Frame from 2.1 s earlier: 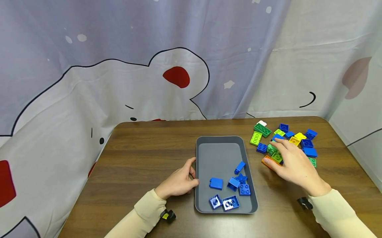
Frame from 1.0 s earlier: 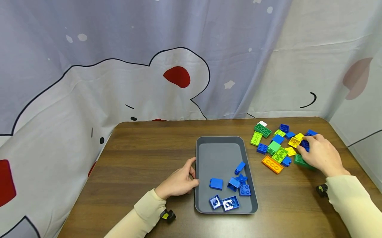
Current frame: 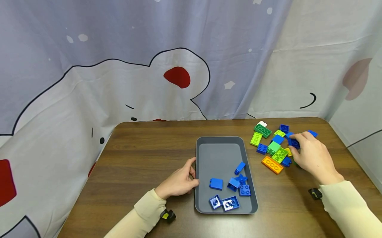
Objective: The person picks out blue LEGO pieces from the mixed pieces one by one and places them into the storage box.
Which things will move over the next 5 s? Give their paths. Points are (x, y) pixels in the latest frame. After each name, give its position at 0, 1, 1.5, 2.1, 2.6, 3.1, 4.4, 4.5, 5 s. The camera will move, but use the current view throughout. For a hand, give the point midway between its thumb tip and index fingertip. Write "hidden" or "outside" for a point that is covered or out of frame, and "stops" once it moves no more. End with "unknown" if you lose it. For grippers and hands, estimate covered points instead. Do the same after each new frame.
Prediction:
blue square 2x2 brick: (294, 142) (240, 167) (222, 171) stops
right hand: (286, 143) (233, 166) (229, 168) (243, 159) (267, 151) (289, 148) (306, 153) (304, 153) (298, 153)

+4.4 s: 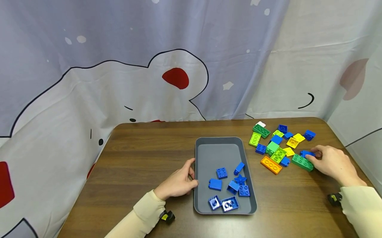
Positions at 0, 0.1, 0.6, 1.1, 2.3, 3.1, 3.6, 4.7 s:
blue tall narrow brick: (307, 154) (307, 154) (306, 155) (285, 154) (230, 174) (224, 183) stops
right hand: (304, 153) (302, 153) (296, 153) (277, 154) (223, 172) (226, 167) (242, 153) (255, 147)

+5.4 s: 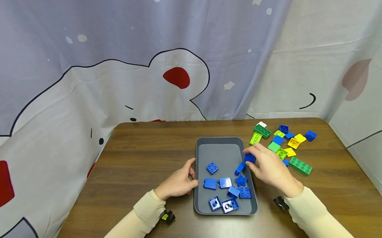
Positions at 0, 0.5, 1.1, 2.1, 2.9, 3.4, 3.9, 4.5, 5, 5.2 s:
blue square 2x2 brick: (250, 158) (237, 170) (235, 182) stops
small blue brick: (286, 163) (286, 163) (286, 163) (286, 163) (285, 164) (284, 164) (284, 164) (286, 165) (283, 162) (276, 163)
right hand: (242, 157) (228, 169) (231, 170) (266, 157) (279, 164) (277, 163) (277, 163) (277, 165) (275, 162) (268, 164)

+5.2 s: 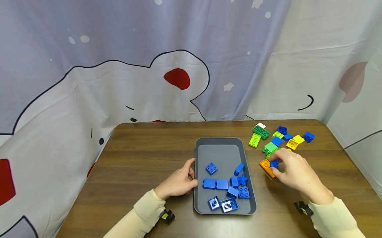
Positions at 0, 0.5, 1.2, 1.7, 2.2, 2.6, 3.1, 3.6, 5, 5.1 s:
small blue brick: (275, 163) (251, 169) (227, 170) (219, 173) stops
blue cube brick: (276, 141) (276, 141) (276, 141) (276, 141) (276, 141) (277, 142) (277, 142) (277, 143) (258, 157) (254, 159)
right hand: (267, 164) (243, 169) (220, 172) (215, 173) (236, 162) (260, 148) (272, 143) (271, 144) (254, 157) (250, 159)

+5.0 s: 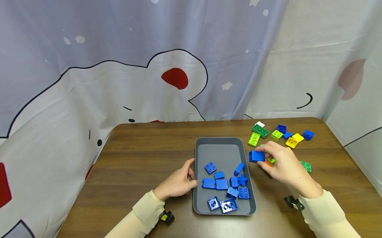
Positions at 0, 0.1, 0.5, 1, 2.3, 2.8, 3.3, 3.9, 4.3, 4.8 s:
blue cube brick: (257, 157) (253, 159) (241, 168) (235, 171) (219, 165) stops
right hand: (253, 157) (250, 159) (238, 167) (231, 171) (228, 168) (249, 153) (274, 136) (294, 131) (303, 134) (293, 130)

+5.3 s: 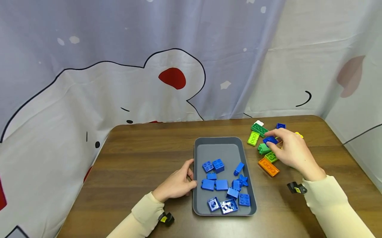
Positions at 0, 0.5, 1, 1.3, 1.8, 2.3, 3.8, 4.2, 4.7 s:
blue square 2x2 brick: (270, 141) (248, 156) (232, 177) (228, 171) stops
small blue brick: (287, 134) (287, 134) (287, 134) (287, 134) (287, 134) hidden (285, 136) (280, 137) (257, 152)
right hand: (262, 140) (240, 155) (226, 167) (229, 165) (243, 156) (264, 139) (279, 135) (273, 138) (252, 152)

